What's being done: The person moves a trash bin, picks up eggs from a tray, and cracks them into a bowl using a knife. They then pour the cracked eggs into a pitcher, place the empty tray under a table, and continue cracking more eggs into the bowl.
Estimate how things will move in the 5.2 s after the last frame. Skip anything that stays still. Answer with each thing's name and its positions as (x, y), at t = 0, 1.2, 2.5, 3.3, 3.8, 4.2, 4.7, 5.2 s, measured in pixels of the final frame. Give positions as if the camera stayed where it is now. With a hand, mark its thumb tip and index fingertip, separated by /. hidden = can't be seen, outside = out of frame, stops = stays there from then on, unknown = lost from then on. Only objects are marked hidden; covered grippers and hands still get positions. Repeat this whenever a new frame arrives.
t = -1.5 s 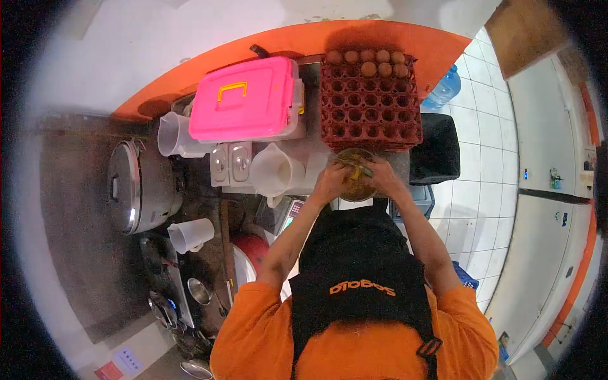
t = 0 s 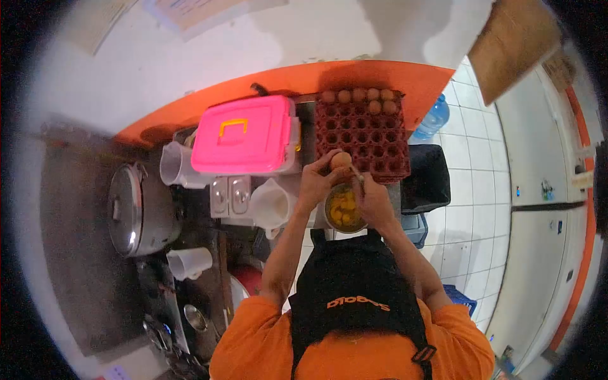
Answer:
green-handled knife: (356, 174) (408, 178) (367, 174) (353, 200) (444, 163) (449, 185) (363, 173) (346, 182)
brown egg: (341, 161) (393, 178) hidden hidden hidden hidden hidden hidden
brown egg: (374, 107) (374, 107) (347, 185) (349, 206) (425, 164) hidden hidden hidden
brown egg: (389, 107) (389, 107) (389, 107) (389, 107) (389, 107) (387, 108) (350, 158) (342, 194)
left hand: (348, 170)/(342, 153) (383, 193)/(385, 163) (351, 196)/(347, 175) (344, 220)/(345, 199) (412, 169)/(422, 133) (389, 114)/(393, 99) (354, 166)/(348, 149) (348, 206)/(343, 184)
right hand: (354, 185)/(361, 183) (390, 184)/(388, 183) (360, 186)/(368, 177) (356, 209)/(356, 193) (422, 171)/(428, 161) (444, 192)/(447, 189) (363, 177)/(367, 178) (346, 202)/(349, 195)

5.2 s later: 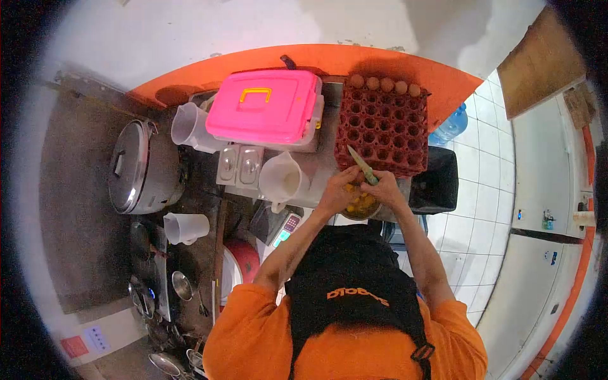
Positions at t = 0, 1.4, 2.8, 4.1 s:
green-handled knife: (363, 166) (451, 186) (366, 185) (385, 156)
brown egg: (356, 82) (360, 78) (361, 189) hidden
brown egg: (372, 83) (372, 83) (372, 83) (376, 136)
left hand: (362, 190)/(361, 168) (362, 90)/(363, 74) (354, 200)/(359, 183) (378, 145)/(377, 123)
right hand: (360, 186)/(364, 180) (447, 194)/(444, 191) (369, 196)/(372, 182) (384, 166)/(388, 165)

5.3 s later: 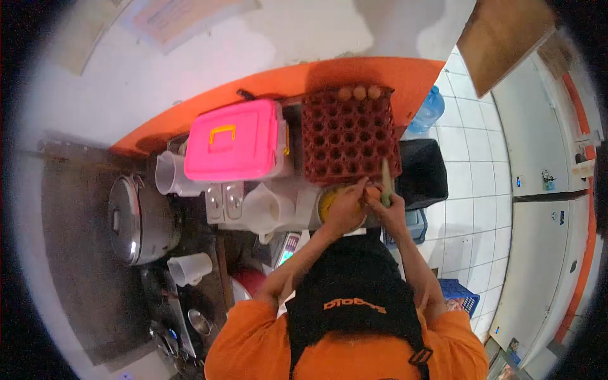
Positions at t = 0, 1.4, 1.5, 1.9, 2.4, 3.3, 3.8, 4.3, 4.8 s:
green-handled knife: (386, 183) (434, 185) (430, 174) (405, 170) (434, 200) (427, 201) (420, 199) (430, 198) (425, 194)
steel mixing bowl: (339, 207) (339, 207) (339, 207) (339, 207) (339, 207) (325, 221) (231, 223) (226, 209) (220, 206)
brown egg: hidden (341, 81) (343, 86) (339, 124) (347, 120) stops
left hand: (370, 205)/(366, 177) (348, 87)/(335, 73) (346, 93)/(338, 72) (340, 133)/(337, 110) (336, 139)/(328, 131) (309, 233)/(305, 221) (221, 244)/(214, 230) (216, 226)/(209, 216) (208, 222)/(195, 212)
right hand: (367, 202)/(370, 193) (431, 190)/(428, 188) (426, 181)/(423, 178) (403, 179)/(400, 178) (428, 210)/(423, 209) (418, 209)/(414, 208) (410, 205)/(405, 206) (418, 205)/(415, 204) (412, 202)/(410, 198)

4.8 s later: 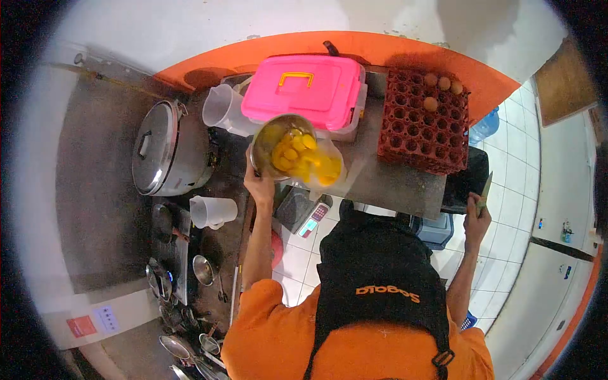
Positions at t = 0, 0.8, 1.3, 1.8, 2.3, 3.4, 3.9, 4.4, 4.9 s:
green-handled knife: (485, 195) (427, 91) (462, 100) (432, 162) (407, 186) (397, 180) (413, 162) (502, 190) (472, 159)
steel mixing bowl: (285, 147) (300, 154) (389, 196) (391, 189) stops
brown egg: (430, 80) (430, 80) (430, 80) (430, 80) (430, 80) (430, 80) (430, 80) (432, 77) (433, 114)
brown egg: (430, 104) (430, 104) (441, 108) (410, 182) (391, 177) (393, 186) (399, 174) (487, 191) hidden
left hand: (263, 162)/(252, 147) (294, 182)/(288, 172) (370, 200)/(366, 188) (405, 194)/(405, 164) (397, 182)/(395, 167) (391, 192)/(394, 181) (398, 186)/(398, 156) (439, 94)/(442, 70) (445, 115)/(441, 104)
right hand: (472, 198)/(470, 195) (426, 111)/(432, 93) (446, 106)/(446, 106) (414, 178)/(414, 174) (406, 192)/(410, 187) (399, 190)/(399, 175) (403, 181)/(406, 173) (492, 195)/(501, 188) (470, 174)/(470, 177)

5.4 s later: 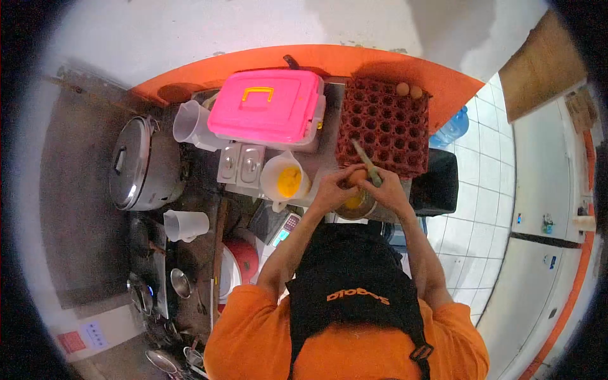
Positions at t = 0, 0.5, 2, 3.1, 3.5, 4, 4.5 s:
green-handled knife: (367, 163) (366, 182) (370, 161) (455, 182) (465, 218) (426, 201) (375, 180)
brown egg: (403, 89) (403, 89) (359, 172) (435, 174) hidden hidden hidden
brown egg: (416, 92) (416, 92) (416, 92) (416, 92) (416, 92) (387, 150) (362, 184)
left hand: (361, 187)/(360, 168) (347, 199)/(353, 183) (361, 183)/(360, 163) (436, 169)/(444, 140) (423, 100)/(420, 93) (393, 158)/(393, 149) (365, 190)/(365, 175)
right hand: (364, 178)/(370, 162) (362, 194)/(364, 178) (365, 175)/(370, 161) (443, 185)/(445, 181) (456, 230)/(458, 224) (401, 185)/(400, 181) (368, 199)/(377, 188)

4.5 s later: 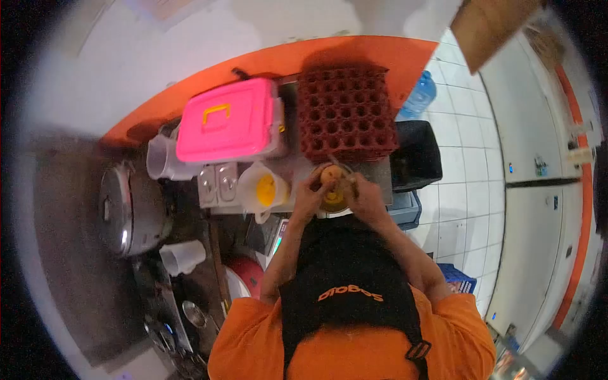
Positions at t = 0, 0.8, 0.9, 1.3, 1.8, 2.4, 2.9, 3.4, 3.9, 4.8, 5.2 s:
green-handled knife: (343, 168) (337, 173) (345, 164) (451, 158) (443, 212) (428, 257) (353, 315) (352, 286) (311, 232) (308, 241) (310, 240)
red plastic egg tray: (346, 112) (346, 112) (346, 112) (346, 112) (334, 112) (349, 161) (332, 264) (316, 218) (330, 177) (332, 165) (330, 161)
brown egg: (331, 175) (329, 180) (337, 175) (434, 146) hidden hidden hidden hidden hidden hidden hidden
left hand: (335, 180)/(332, 165) (325, 189)/(327, 174) (336, 185)/(334, 164) (379, 111)/(373, 83) (291, 130)/(283, 125) (298, 193)/(298, 180) (303, 274)/(307, 268) (291, 223)/(292, 217) (299, 174)/(300, 171) (307, 154)/(310, 153) (306, 152)/(307, 150)
right hand: (341, 188)/(348, 175) (336, 184)/(337, 171) (342, 179)/(343, 172) (443, 157)/(447, 158) (437, 217)/(435, 217) (422, 257)/(419, 256) (346, 312)/(342, 310) (348, 285)/(342, 283) (313, 238)/(314, 240) (313, 245)/(314, 243) (315, 244)/(315, 243)

